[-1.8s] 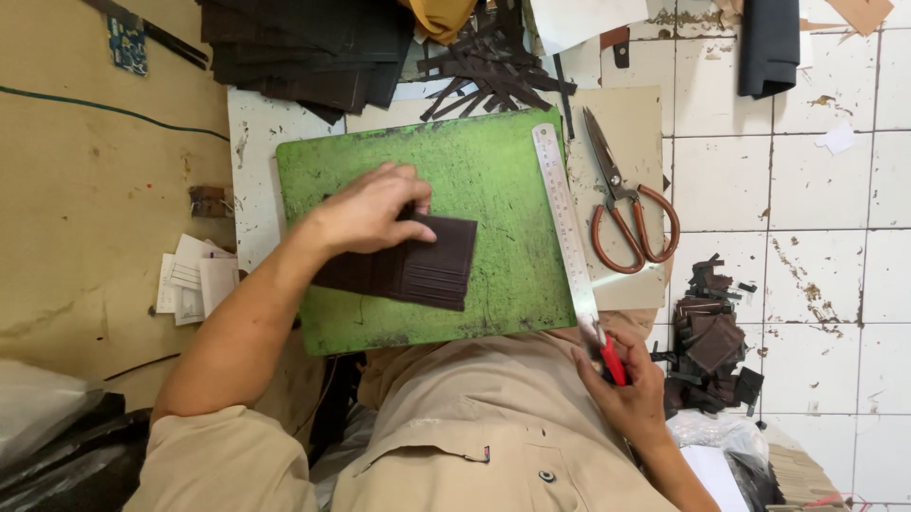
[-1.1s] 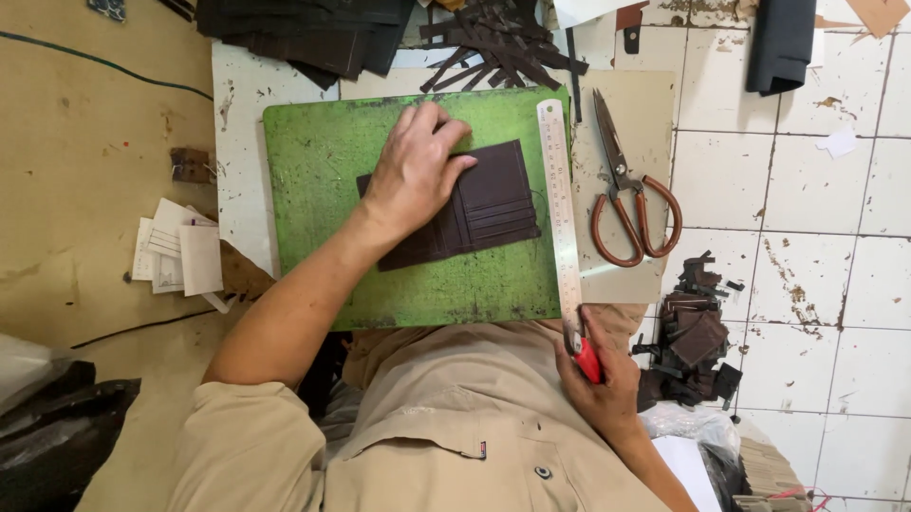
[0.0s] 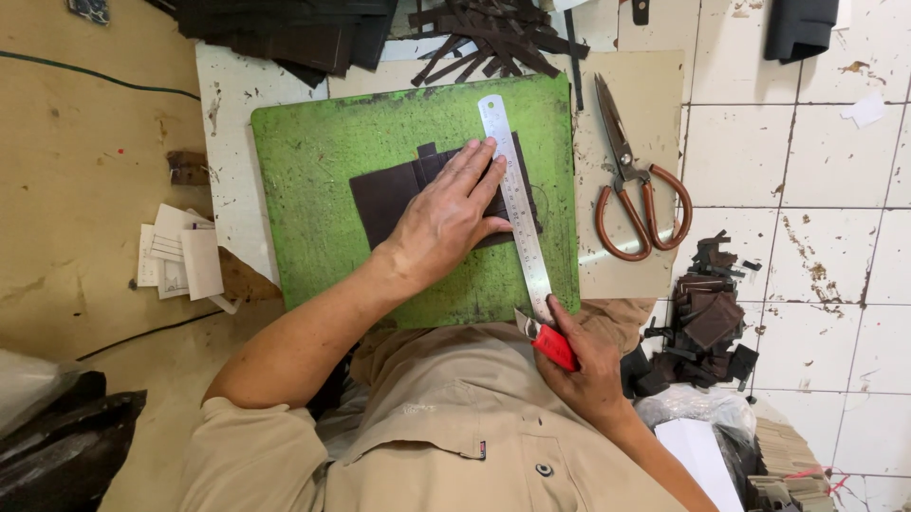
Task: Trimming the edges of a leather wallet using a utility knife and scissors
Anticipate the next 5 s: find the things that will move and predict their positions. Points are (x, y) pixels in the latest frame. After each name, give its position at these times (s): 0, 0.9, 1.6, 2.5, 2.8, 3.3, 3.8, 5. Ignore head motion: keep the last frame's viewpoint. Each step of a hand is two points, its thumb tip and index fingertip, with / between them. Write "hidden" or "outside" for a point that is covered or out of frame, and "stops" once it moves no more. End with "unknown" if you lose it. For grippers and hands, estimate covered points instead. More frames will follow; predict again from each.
red utility knife: (549, 343) (549, 336) (546, 336) (605, 300) (540, 197) (507, 169) (541, 267) (526, 215)
right hand: (540, 344)/(554, 301) (543, 343)/(555, 299) (544, 345)/(554, 300) (574, 309)/(593, 274) (548, 239)/(568, 179) (521, 219)/(526, 160) (552, 321)/(560, 275) (540, 274)/(539, 216)

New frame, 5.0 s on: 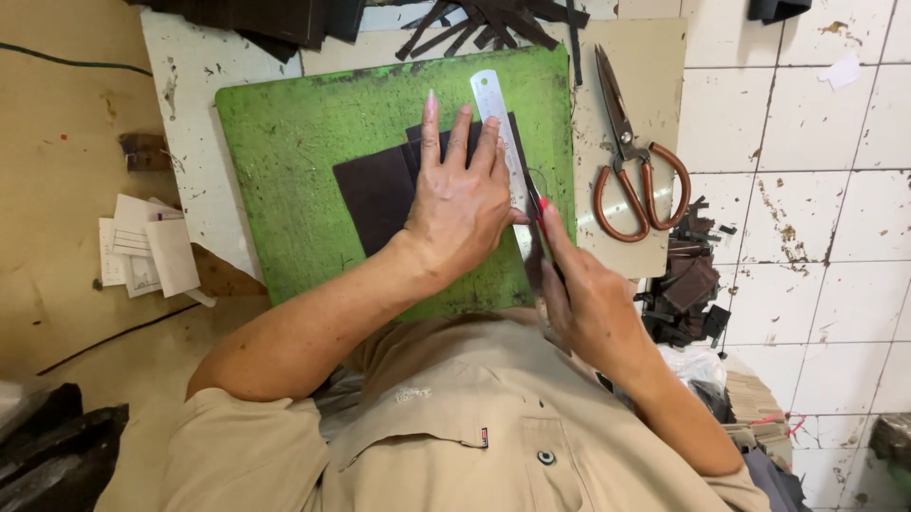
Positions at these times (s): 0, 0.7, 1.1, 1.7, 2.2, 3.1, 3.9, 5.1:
dark brown leather wallet: (424, 183) (426, 236) (404, 256) (432, 255) (456, 232) (404, 225) (388, 177) (434, 213)
steel ruler: (518, 213) (548, 198) (474, 176) (443, 135) stops
red utility knife: (542, 213) (621, 307) (526, 271) (539, 364) stops
large scissors with brown handles: (631, 149) (631, 149) (631, 149) (631, 149) (631, 149) (631, 149) (646, 162) (586, 245)
thin dark leather strip: hidden (535, 249) (535, 249) (535, 249) (527, 212) (520, 177) hidden hidden
left hand: (525, 217)/(501, 147) (441, 200)/(417, 165) (386, 222)/(382, 213) (421, 237)/(417, 225) (535, 379)/(547, 324) (392, 242)/(403, 256) (388, 235)/(407, 198) (428, 266)/(444, 252)
right hand: (545, 265)/(544, 205) (567, 295)/(628, 258) (511, 260)/(535, 215) (506, 261)/(522, 214) (519, 238)/(529, 221) (539, 173)/(548, 166) (636, 213)/(661, 156) (581, 320)/(572, 201)

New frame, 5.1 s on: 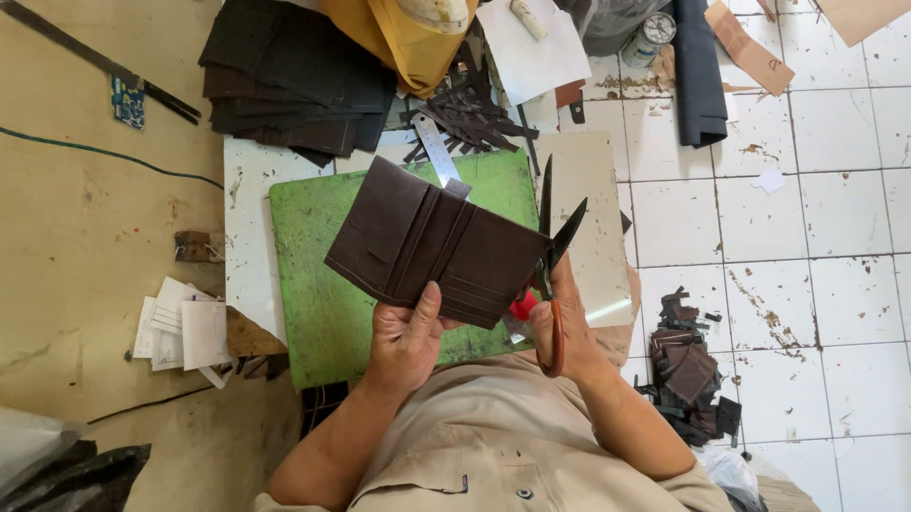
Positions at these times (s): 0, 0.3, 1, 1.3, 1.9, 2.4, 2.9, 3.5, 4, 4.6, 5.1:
dark brown leather wallet: (436, 243) (435, 245) (433, 244) (430, 244) (422, 239) (425, 236) (452, 283) (462, 297) stops
large scissors with brown handles: (551, 267) (551, 267) (549, 267) (550, 266) (554, 275) (574, 264) (550, 266) (544, 269) stops
left hand: (432, 285)/(444, 272) (431, 287)/(444, 274) (430, 292)/(442, 271) (429, 286)/(444, 264) (423, 287)/(441, 284) (429, 285)/(444, 282) (429, 285)/(430, 241) (437, 300)/(448, 263) stops
right hand: (545, 299)/(532, 225) (539, 303)/(512, 250) (542, 305)/(519, 246) (543, 303)/(520, 273) (552, 319)/(534, 291) (576, 297)/(540, 265) (552, 299)/(519, 262) (543, 302)/(515, 231) (544, 301)/(519, 226) (545, 308)/(521, 235) (538, 313)/(516, 286)

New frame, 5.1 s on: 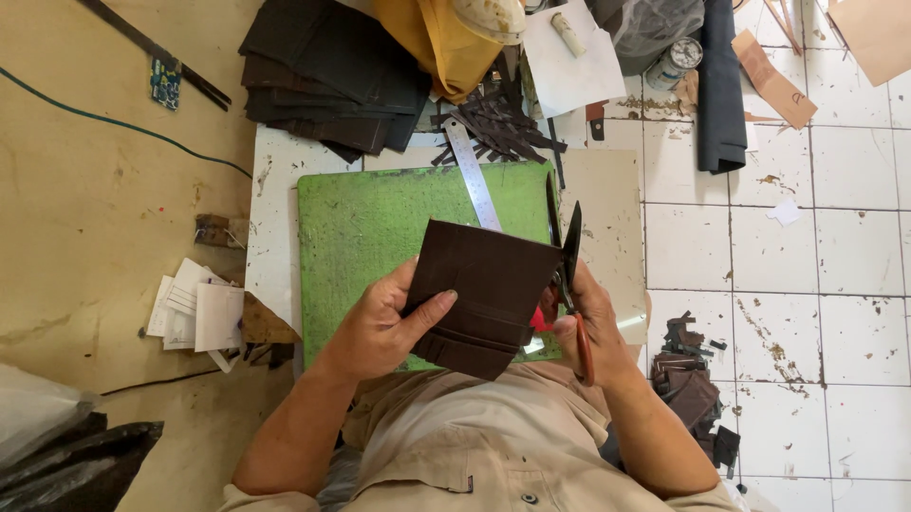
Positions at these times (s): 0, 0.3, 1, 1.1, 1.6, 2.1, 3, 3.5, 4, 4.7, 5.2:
dark brown leather wallet: (480, 300) (477, 301) (469, 300) (468, 298) (492, 287) (559, 288) (511, 277) (511, 278) (511, 277) (520, 279) (529, 281)
large scissors with brown handles: (568, 280) (571, 287) (585, 285) (601, 257) (587, 222) (606, 218) stops
left hand: (459, 301)/(473, 266) (453, 303)/(470, 267) (442, 305)/(464, 269) (441, 303)/(462, 267) (478, 278)/(489, 256) (559, 271)/(567, 263) (550, 210)/(550, 233) (530, 196)/(535, 215) (528, 202)/(534, 215) (527, 240)/(539, 227) (537, 238)/(547, 229)
right hand: (562, 323)/(537, 295) (568, 326)/(547, 301) (577, 317)/(562, 294) (578, 278)/(581, 262) (577, 234)/(591, 219) (590, 288)/(593, 268) (518, 325)/(516, 328) (523, 315)/(522, 330) (523, 314)/(522, 331) (522, 309)/(521, 327) (533, 303)/(529, 320)

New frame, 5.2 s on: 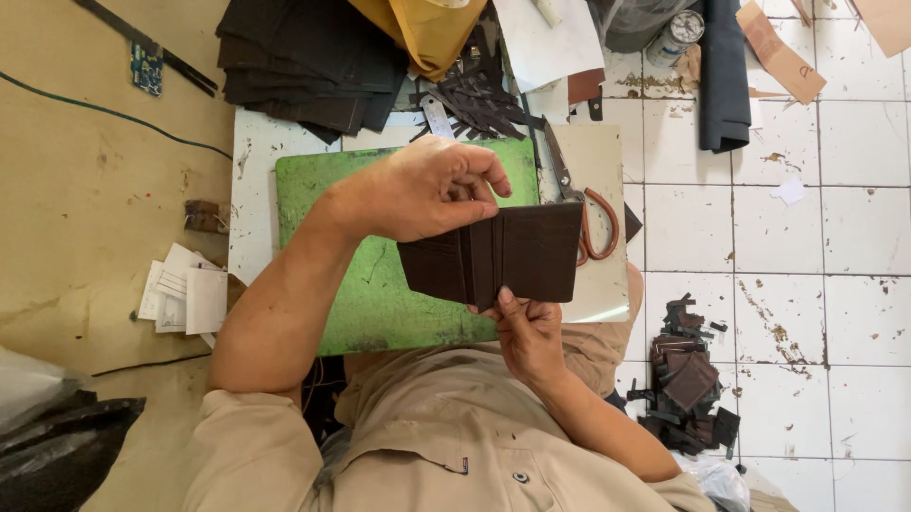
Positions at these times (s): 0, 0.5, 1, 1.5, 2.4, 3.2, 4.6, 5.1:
dark brown leather wallet: (491, 255) (495, 252) (504, 248) (511, 273) (508, 279) (523, 248) (512, 269) (512, 269)
left hand: (493, 211)/(505, 201) (497, 203)/(509, 195) (501, 201)/(514, 195) (519, 249)/(529, 236) (496, 251)/(512, 245) (501, 245)/(508, 241) (516, 261)/(508, 268) (516, 261)/(508, 268)
right hand: (499, 278)/(495, 295) (509, 278)/(507, 287) (533, 278)/(540, 279) (539, 293)/(545, 278) (537, 286)/(541, 273) (541, 264)/(597, 241) (528, 263)/(529, 255) (527, 263)/(526, 257)

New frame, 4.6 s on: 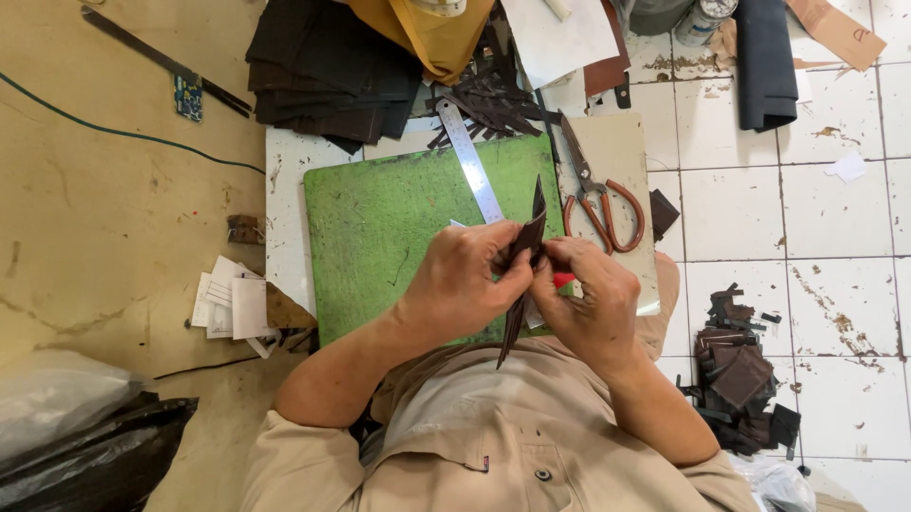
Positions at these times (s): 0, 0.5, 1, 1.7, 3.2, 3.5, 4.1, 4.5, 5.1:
dark brown leather wallet: (525, 263) (525, 263) (526, 265) (529, 267) (516, 286) stops
left hand: (528, 254)/(520, 262) (527, 255)/(520, 262) (525, 251)/(534, 243) (542, 256)/(536, 254) (514, 243)/(522, 237) (528, 257)/(535, 240) (524, 258)/(533, 234) (526, 254)/(535, 227) (525, 252)/(534, 226)
right hand: (542, 257)/(542, 248) (541, 257)/(540, 250) (547, 261)/(543, 261) (549, 255)/(546, 263) (542, 283)/(549, 284) (535, 284)/(543, 271) (527, 290)/(531, 284) (520, 286)/(520, 290) (523, 286)/(542, 282)

